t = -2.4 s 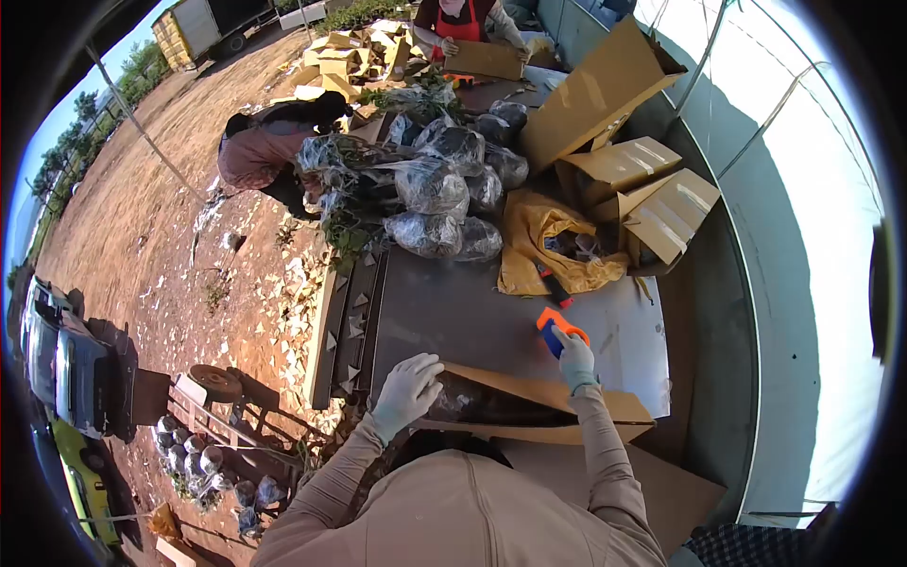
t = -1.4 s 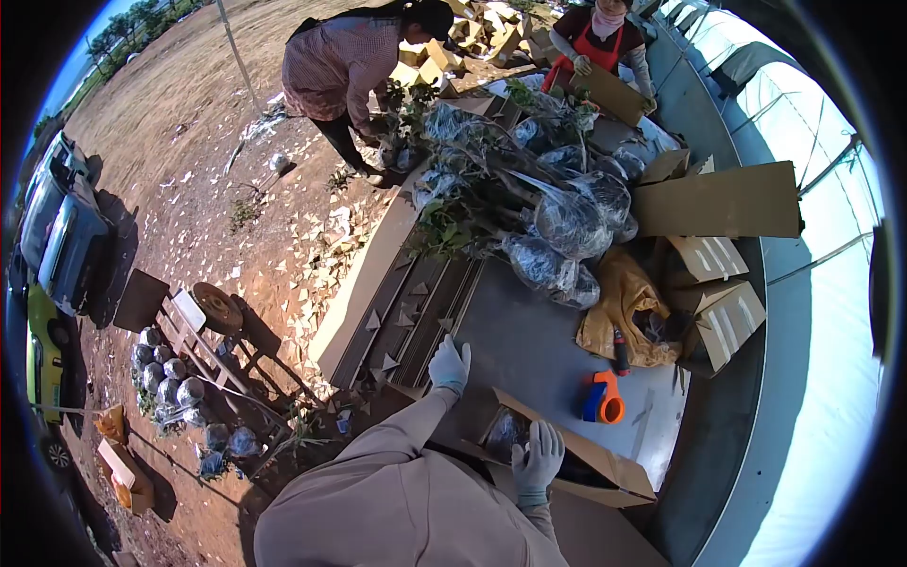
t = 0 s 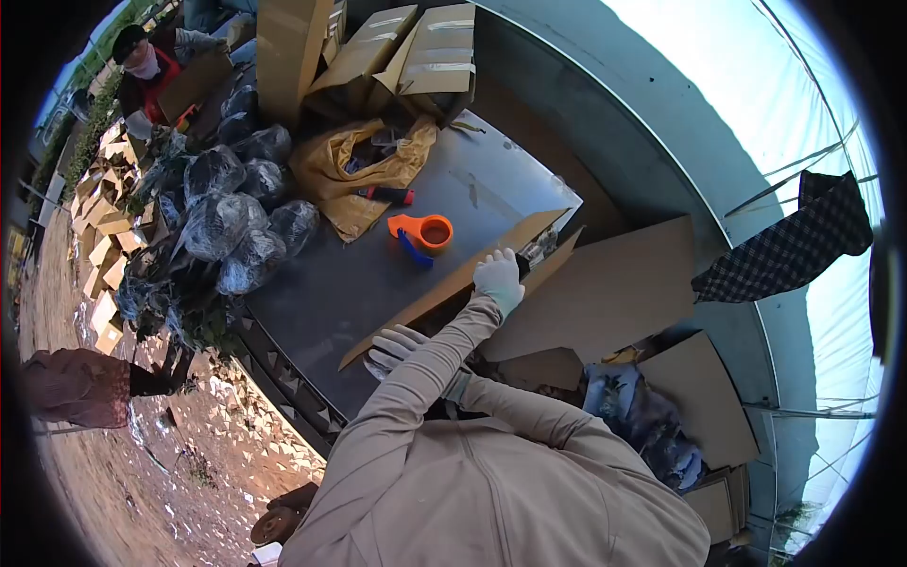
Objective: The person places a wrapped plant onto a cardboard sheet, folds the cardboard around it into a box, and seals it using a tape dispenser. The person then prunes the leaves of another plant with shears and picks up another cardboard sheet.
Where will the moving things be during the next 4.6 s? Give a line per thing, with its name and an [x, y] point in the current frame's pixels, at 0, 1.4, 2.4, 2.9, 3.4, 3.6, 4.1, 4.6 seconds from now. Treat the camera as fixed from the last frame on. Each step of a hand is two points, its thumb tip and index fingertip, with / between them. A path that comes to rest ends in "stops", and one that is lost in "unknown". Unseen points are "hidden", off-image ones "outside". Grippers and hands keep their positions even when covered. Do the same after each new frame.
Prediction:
long folded cardboard box: [461, 291] [458, 302] [485, 283] [467, 283] [444, 304] [457, 291] [475, 287] [457, 298]
orange and blue tape dispenser: [421, 235] [510, 236] [536, 312] [482, 206] [466, 258] [513, 297] [510, 326] [474, 247]
dark plastic-wrapped plant: [475, 295] [402, 358] [410, 345] [398, 355] [403, 360] [407, 358] [404, 354] [444, 325]
left hand: [522, 291]/[505, 250] [521, 276]/[509, 265] [521, 275]/[523, 247] [477, 321]/[448, 288] [482, 294]/[465, 289] [479, 292]/[467, 289] [479, 295]/[475, 274] [446, 353]/[408, 318]
right hand: [394, 376]/[375, 356] [495, 223]/[497, 224] [535, 329]/[527, 305] [493, 221]/[488, 184] [454, 245]/[447, 248] [518, 304]/[504, 281] [513, 348]/[505, 319] [484, 252]/[470, 217]

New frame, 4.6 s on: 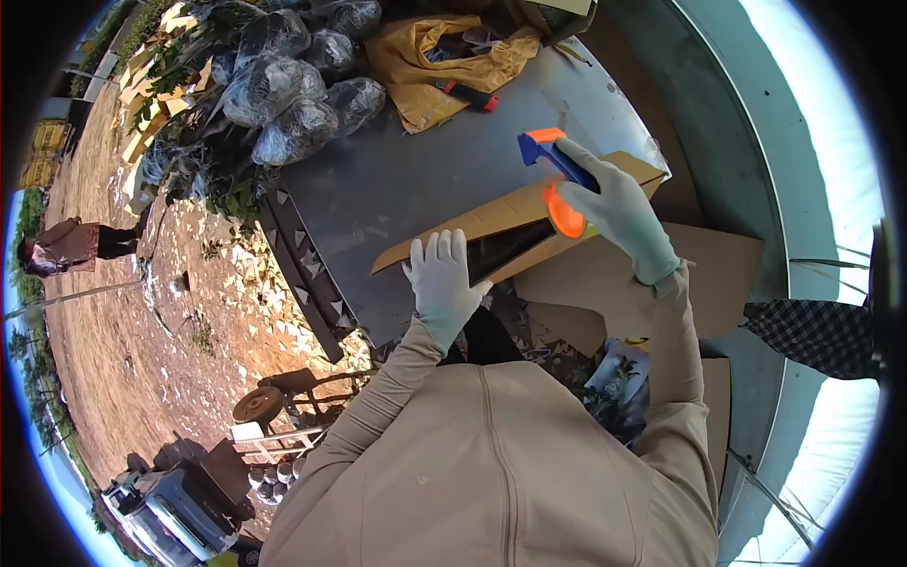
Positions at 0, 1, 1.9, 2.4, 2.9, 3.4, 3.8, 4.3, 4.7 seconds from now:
long folded cardboard box: [517, 227] [527, 223] [531, 215] [541, 219] [536, 231] [528, 240] [532, 234] [492, 215] [463, 220]
orange and blue tape dispenser: [558, 177] [521, 298] [586, 254] [563, 272] [640, 259] [482, 166] [495, 169] stops
leafy plant with wrapped root ball: hidden hidden hidden hidden hidden outside outside [384, 71] [447, 73]
dark plastic-wrapped plant: [493, 252] [423, 272] [437, 274] [434, 271] [417, 274] [435, 278] [444, 272] [426, 278] [425, 273]
left hand: [485, 284]/[456, 233] [493, 252]/[498, 224] [543, 238]/[528, 214] [577, 236]/[560, 196] [491, 284]/[477, 226] [435, 318]/[407, 274] [437, 311]/[417, 278] [391, 291]/[381, 258] [334, 274]/[329, 260]
right hand: [570, 187]/[564, 142] [515, 320]/[519, 288] [584, 278]/[584, 239] [557, 292]/[560, 262] [633, 270]/[645, 240] [494, 186]/[475, 175] [525, 143]/[515, 128] [397, 43]/[407, 28] [416, 19]/[429, 15]

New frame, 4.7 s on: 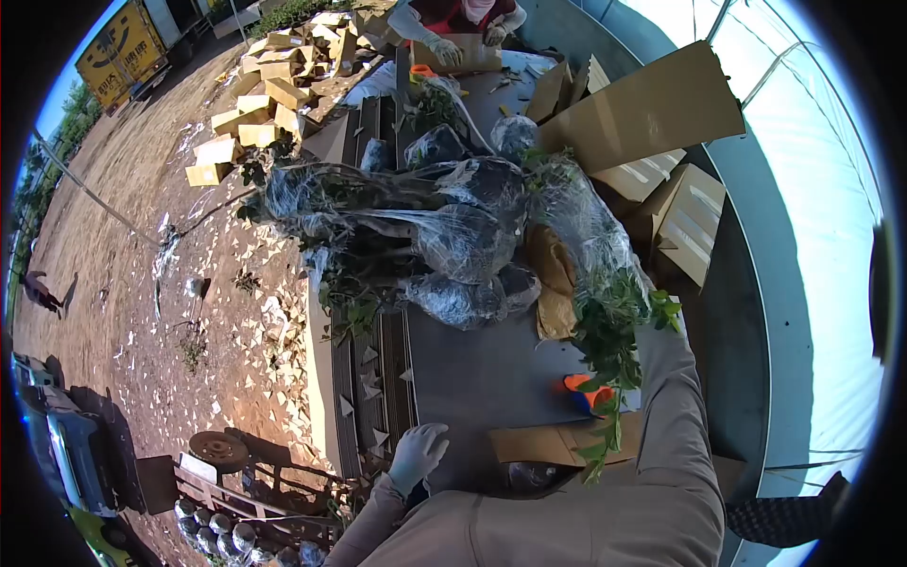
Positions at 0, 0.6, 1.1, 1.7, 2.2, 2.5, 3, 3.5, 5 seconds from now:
long folded cardboard box: [581, 447] [597, 452] [601, 451] [594, 450] [597, 453] [599, 454] [567, 455] [588, 449] [587, 442]
orange and blue tape dispenser: [590, 393] [590, 393] [590, 393] [590, 393] [590, 393] [586, 391] [559, 424] [565, 484] [537, 515]
leafy plant with wrapped root ball: [602, 312] [655, 228] [572, 292] stops
left hand: [447, 443]/[445, 429] [506, 467]/[505, 448] [540, 500]/[546, 450] [536, 481]/[540, 460] [540, 475]/[539, 460] [545, 473]/[540, 462] [546, 475]/[544, 465] [544, 474]/[540, 466] [550, 437]/[541, 429]
right hand: [587, 233]/[594, 230] [638, 260]/[635, 257] [558, 495]/[558, 459] [549, 481]/[549, 459] [548, 473]/[548, 457] [582, 426]/[586, 404] [566, 420]/[552, 414] [566, 502]/[576, 472] [540, 542]/[569, 526]

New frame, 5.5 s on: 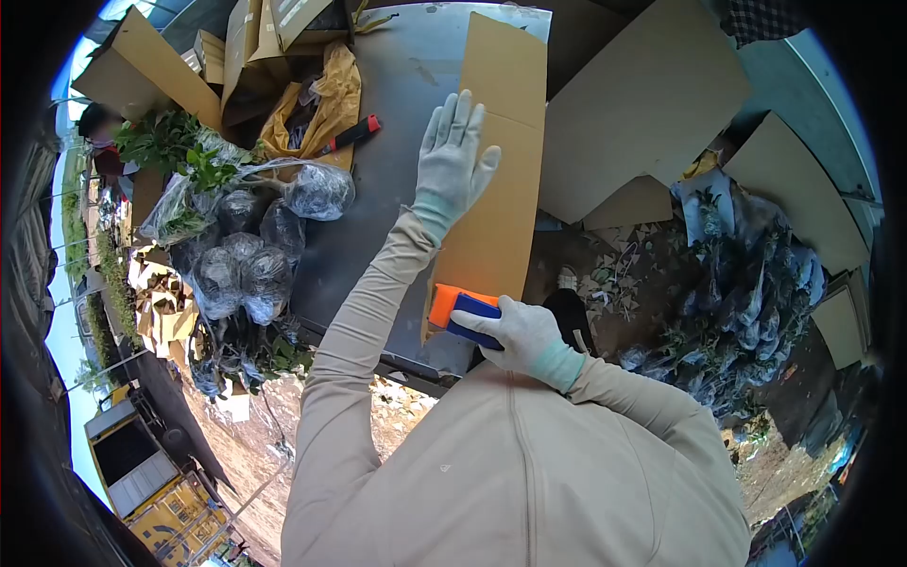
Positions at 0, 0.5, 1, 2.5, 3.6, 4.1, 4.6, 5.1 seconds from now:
long folded cardboard box: [493, 177] [484, 182] [486, 207] [434, 212] outside [228, 23] stops
orange and blue tape dispenser: [468, 315] [482, 320] [463, 336] [500, 325] [411, 90] stops
leafy plant with wrapped root ball: [234, 159] [234, 159] [234, 159] [234, 159] [234, 159] [234, 159] [223, 155] [242, 131]
yellow-handled pruning shears: [373, 23] [373, 23] [373, 23] [373, 23] [373, 23] [373, 23] [381, 29] [404, 12]
left hand: [516, 177]/[518, 137] [459, 244]/[455, 237] [452, 269]/[423, 253] [435, 336]/[445, 337] [190, 17]/[211, 18] [255, 148]/[245, 163] [267, 174]/[273, 178] [282, 177]/[283, 174]
right hand: [486, 346]/[454, 316] [502, 349]/[472, 321] [483, 358]/[453, 335] [516, 346]/[490, 326] [477, 100]/[464, 93] [361, 52]/[350, 49] [377, 33]/[368, 31] [407, 10]/[411, 11]

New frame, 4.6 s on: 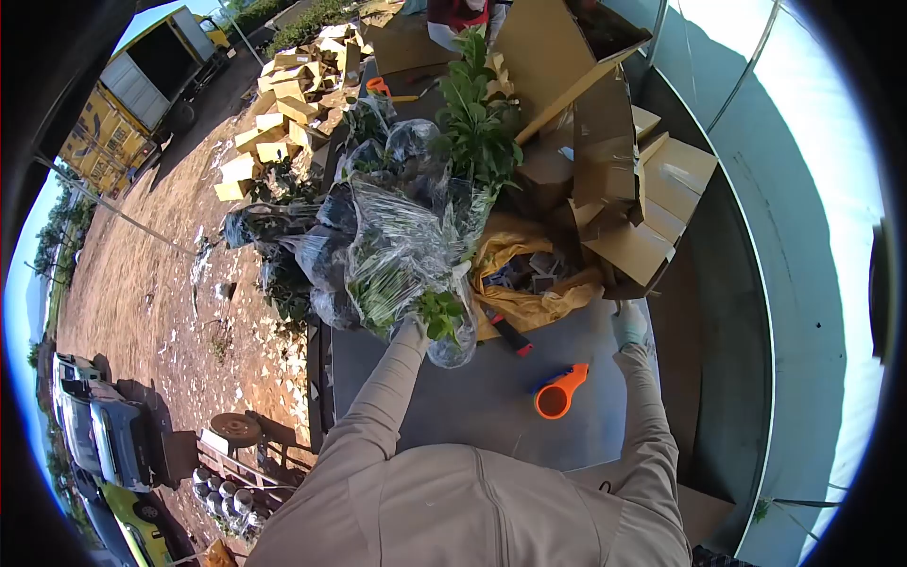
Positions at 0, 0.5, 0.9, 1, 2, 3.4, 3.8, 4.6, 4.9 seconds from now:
leafy plant with wrapped root ball: [465, 213] [493, 237] [593, 354] [591, 365] [579, 448] [324, 291] [324, 304] stops
yellow-handled pruning shears: [622, 308] [639, 346] [557, 499] [546, 508] [654, 492] [601, 362] stops
small cardboard sheet: [687, 507] [687, 507] [687, 507] [687, 507] [687, 507] [687, 507] [687, 507] [687, 507] [641, 537]
left hand: [455, 281]/[453, 274] [455, 304]/[459, 293] [527, 363]/[530, 352] [529, 367]/[526, 358] [529, 412]/[522, 403] [395, 341]/[377, 321] [389, 353]/[375, 334] [542, 470]/[552, 449] [543, 469]/[555, 449]
right hand: [617, 310]/[618, 297] [638, 359]/[639, 358] [574, 505]/[578, 494] [553, 527]/[553, 513] [648, 499]/[670, 488] [587, 409]/[588, 400] [567, 513]/[576, 505] [629, 501]/[634, 489] [655, 488]/[665, 471]

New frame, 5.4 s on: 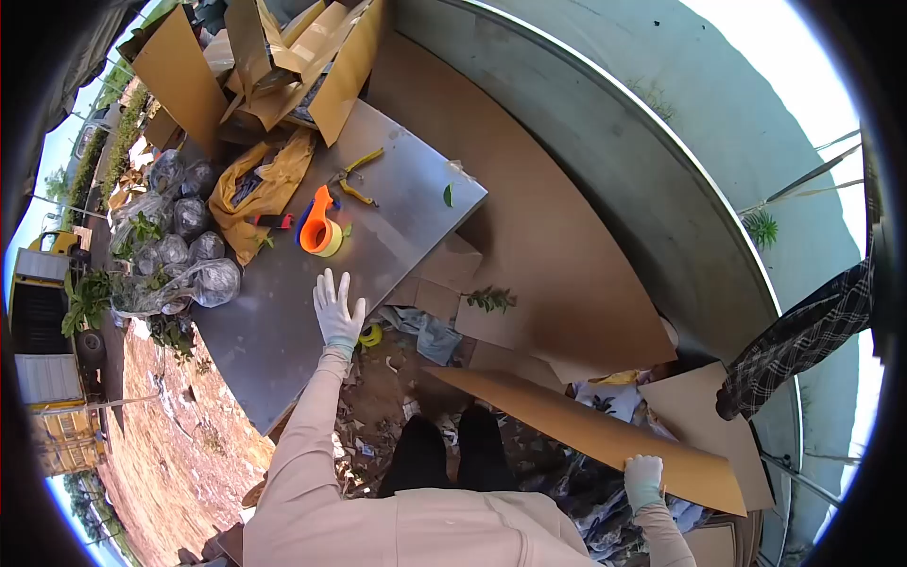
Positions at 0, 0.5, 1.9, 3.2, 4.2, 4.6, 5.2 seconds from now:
small cardboard sheet: [595, 432] [649, 486] [649, 486] [649, 486] [649, 486] [649, 486] hidden
large creased cardboard sheet: [539, 241] [539, 241] [533, 461] [324, 548] [345, 381] [394, 354] [361, 318]
left hand: [361, 300]/[346, 272] [388, 261]/[370, 241] outside outside [290, 543]/[282, 511] [353, 492]/[365, 484] [362, 485]/[374, 480]
right hand: [629, 467]/[630, 469] [716, 450]/[722, 439] outside [526, 461]/[518, 445] [678, 314]/[670, 306] [522, 265]/[523, 229] [280, 194]/[297, 181]

